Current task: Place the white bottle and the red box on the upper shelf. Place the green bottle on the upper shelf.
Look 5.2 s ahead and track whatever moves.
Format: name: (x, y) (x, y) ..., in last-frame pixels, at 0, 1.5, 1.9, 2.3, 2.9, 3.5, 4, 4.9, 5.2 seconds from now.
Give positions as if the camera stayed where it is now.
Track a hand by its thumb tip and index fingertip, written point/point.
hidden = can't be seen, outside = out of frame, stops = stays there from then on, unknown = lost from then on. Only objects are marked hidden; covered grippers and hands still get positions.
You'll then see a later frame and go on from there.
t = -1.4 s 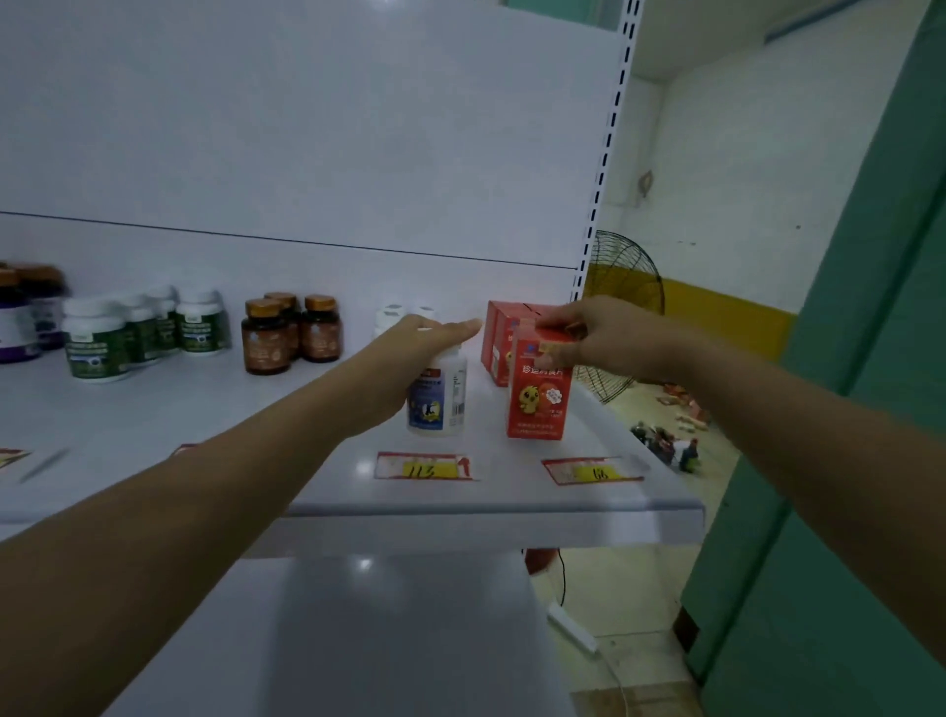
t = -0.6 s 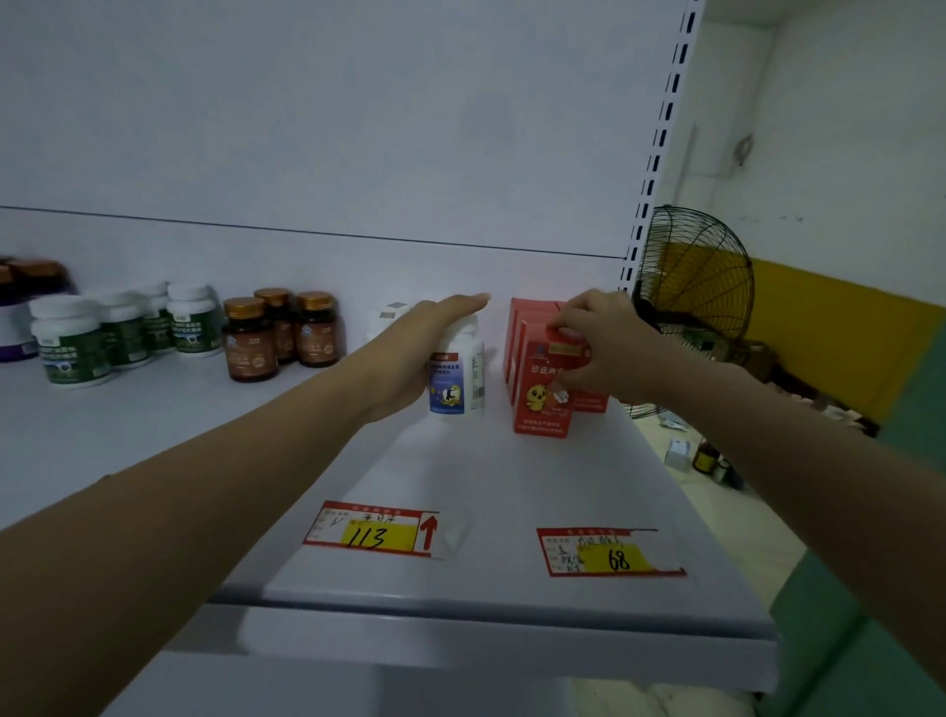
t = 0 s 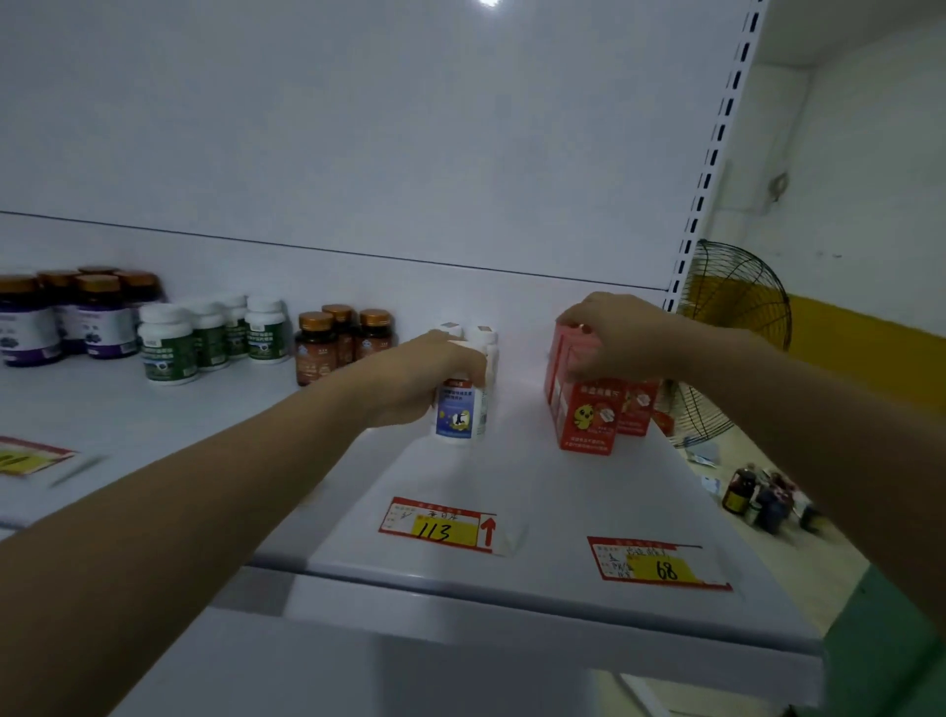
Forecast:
white bottle with blue label: (460, 402) outside outside outside hidden hidden outside stops
left hand: (484, 382)/(491, 367) outside outside outside outside outside outside outside outside
right hand: (556, 371)/(553, 312) outside outside outside outside outside outside (51, 664)/(99, 623) (95, 614)/(134, 594)

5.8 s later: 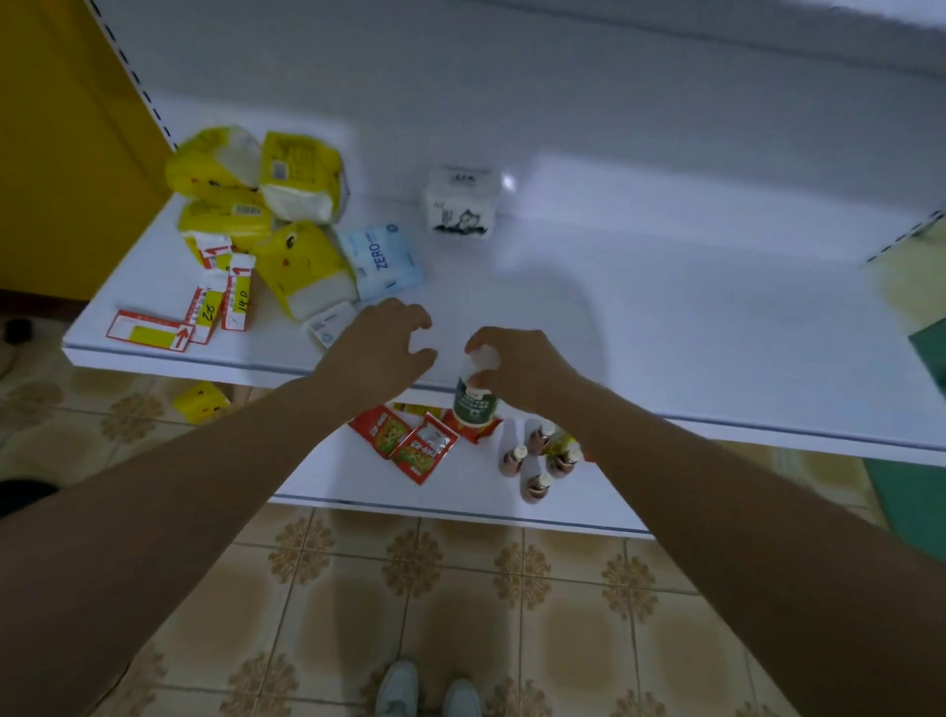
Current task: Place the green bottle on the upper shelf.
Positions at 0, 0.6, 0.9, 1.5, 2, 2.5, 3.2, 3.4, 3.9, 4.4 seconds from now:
green-labelled bottle with white cap: (476, 392) outside hidden outside outside outside hidden hidden hidden hidden
left hand: (437, 348)/(427, 319) (637, 18)/outside unknown
right hand: (471, 375)/(466, 347) outside unknown

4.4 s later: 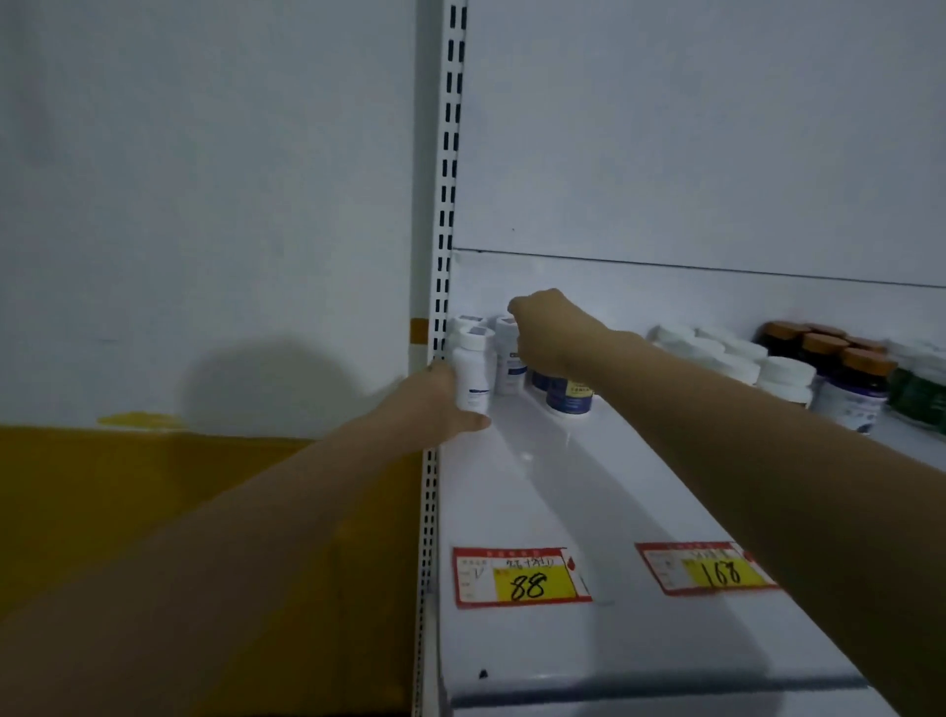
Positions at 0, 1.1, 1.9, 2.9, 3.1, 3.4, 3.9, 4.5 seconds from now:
left hand: (493, 421)/(473, 373) (492, 406)/(484, 374) (495, 403)/(465, 353) (606, 427)/(567, 386) (586, 414)/(552, 376) (589, 415)/(562, 378) (593, 415)/(565, 375) (613, 416)/(584, 378)
right hand: (524, 330)/(522, 328) (520, 336)/(515, 324) (514, 338)/(513, 323) (627, 348)/(621, 330) (621, 348)/(611, 326) (622, 349)/(610, 326) (655, 301)/(637, 272) (754, 298)/(734, 268)

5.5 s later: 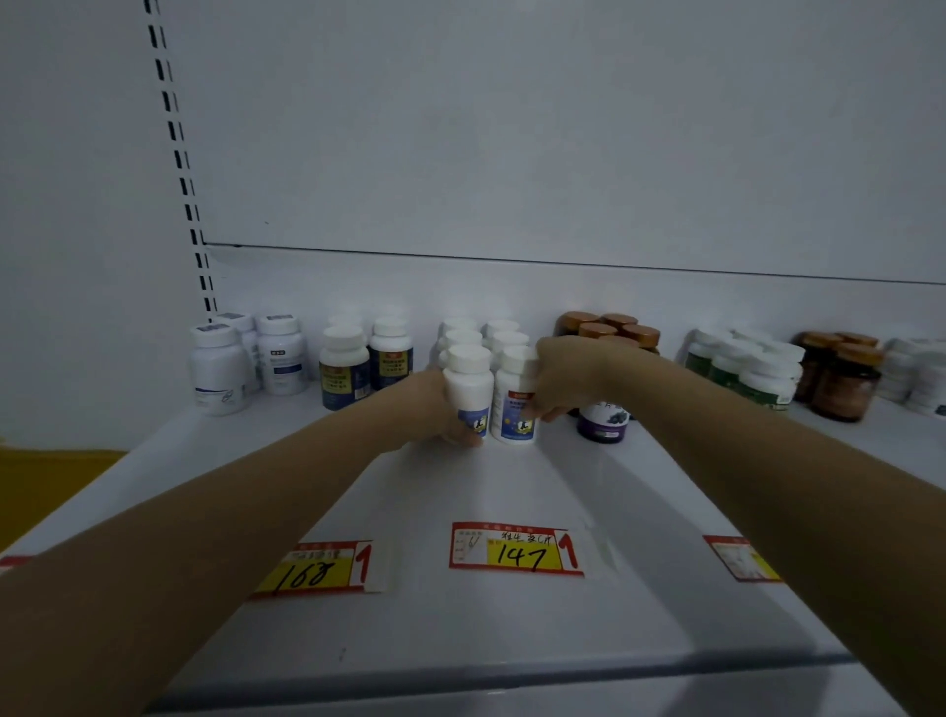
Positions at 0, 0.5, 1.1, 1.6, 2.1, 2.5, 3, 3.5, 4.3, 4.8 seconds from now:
left hand: (483, 443)/(482, 412) (480, 430)/(456, 396) (585, 401)/(550, 327) (647, 455)/(585, 370) (625, 441)/(589, 402) (734, 409)/(691, 325) (815, 439)/(750, 391) (810, 444)/(753, 401) (913, 426)/(856, 401) (873, 423)/(822, 401)
right hand: (527, 410)/(536, 396) (515, 386)/(528, 323) (610, 376)/(603, 330) (706, 431)/(698, 383) (667, 423)/(654, 414) (806, 445)/(802, 434) (841, 436)/(818, 420) (817, 426)/(810, 432) (924, 404)/(910, 400) (895, 407)/(882, 409)

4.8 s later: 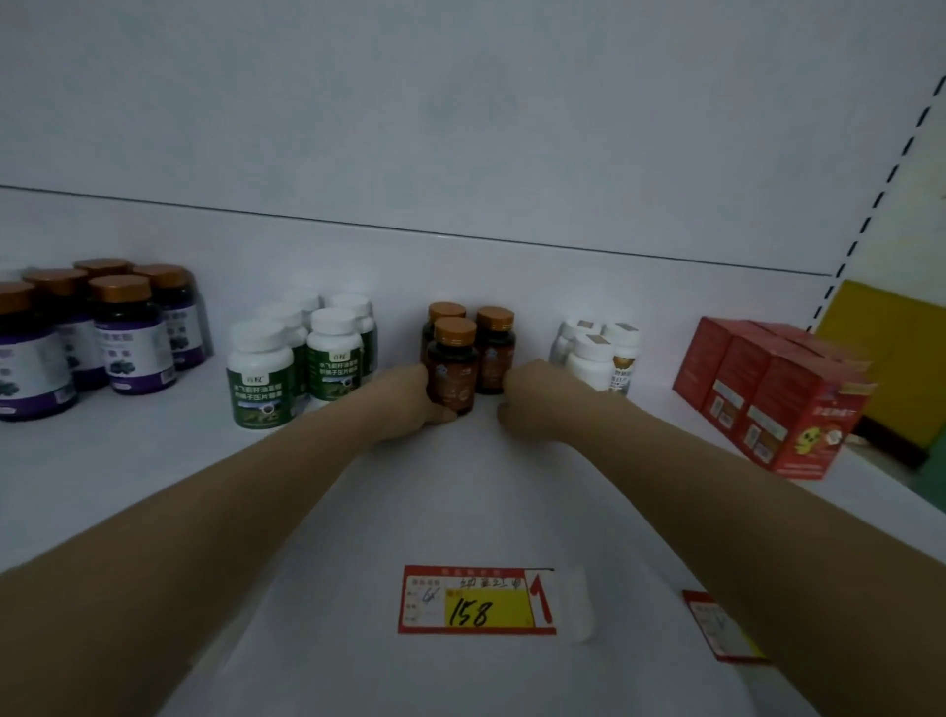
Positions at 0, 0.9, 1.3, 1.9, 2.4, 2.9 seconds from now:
left hand: (464, 419)/(446, 389) (590, 444)/(558, 413) (600, 418)/(570, 395) (629, 447)/(557, 385) (898, 508)/(831, 437) (837, 487)/(786, 433)
right hand: (504, 401)/(515, 404) (607, 427)/(611, 416) (636, 405)/(638, 408) (687, 448)/(670, 437) (913, 486)/(897, 489) (827, 426)/(816, 422)

